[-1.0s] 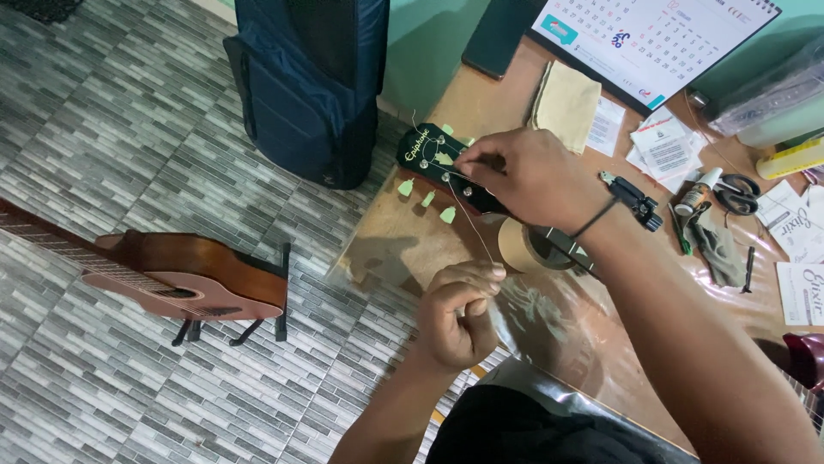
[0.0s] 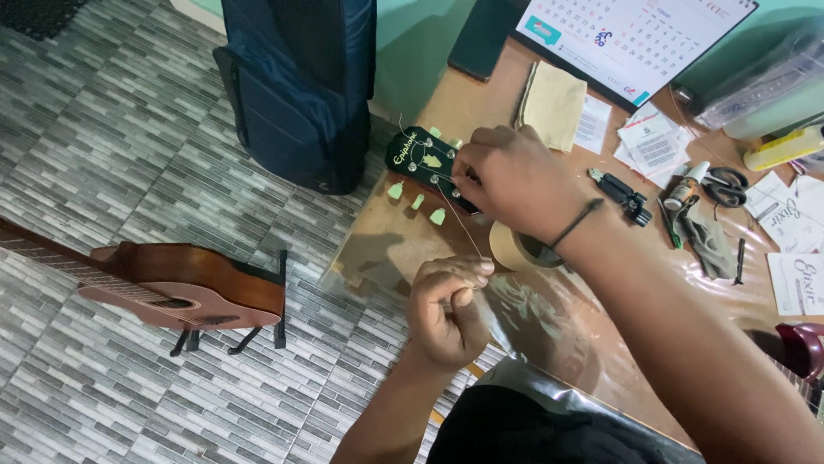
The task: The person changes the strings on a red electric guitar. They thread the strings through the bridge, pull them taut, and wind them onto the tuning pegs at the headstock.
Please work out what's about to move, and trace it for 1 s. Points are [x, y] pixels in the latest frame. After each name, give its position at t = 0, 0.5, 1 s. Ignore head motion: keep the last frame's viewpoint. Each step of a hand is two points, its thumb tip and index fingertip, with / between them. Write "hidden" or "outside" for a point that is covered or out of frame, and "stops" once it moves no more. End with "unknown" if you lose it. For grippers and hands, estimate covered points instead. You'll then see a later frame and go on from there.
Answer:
left hand: [464, 295]/[470, 284] [469, 294]/[475, 283] [385, 218]/[391, 206]
right hand: [458, 181]/[465, 178] [457, 217]/[445, 210] [466, 260]/[464, 252]

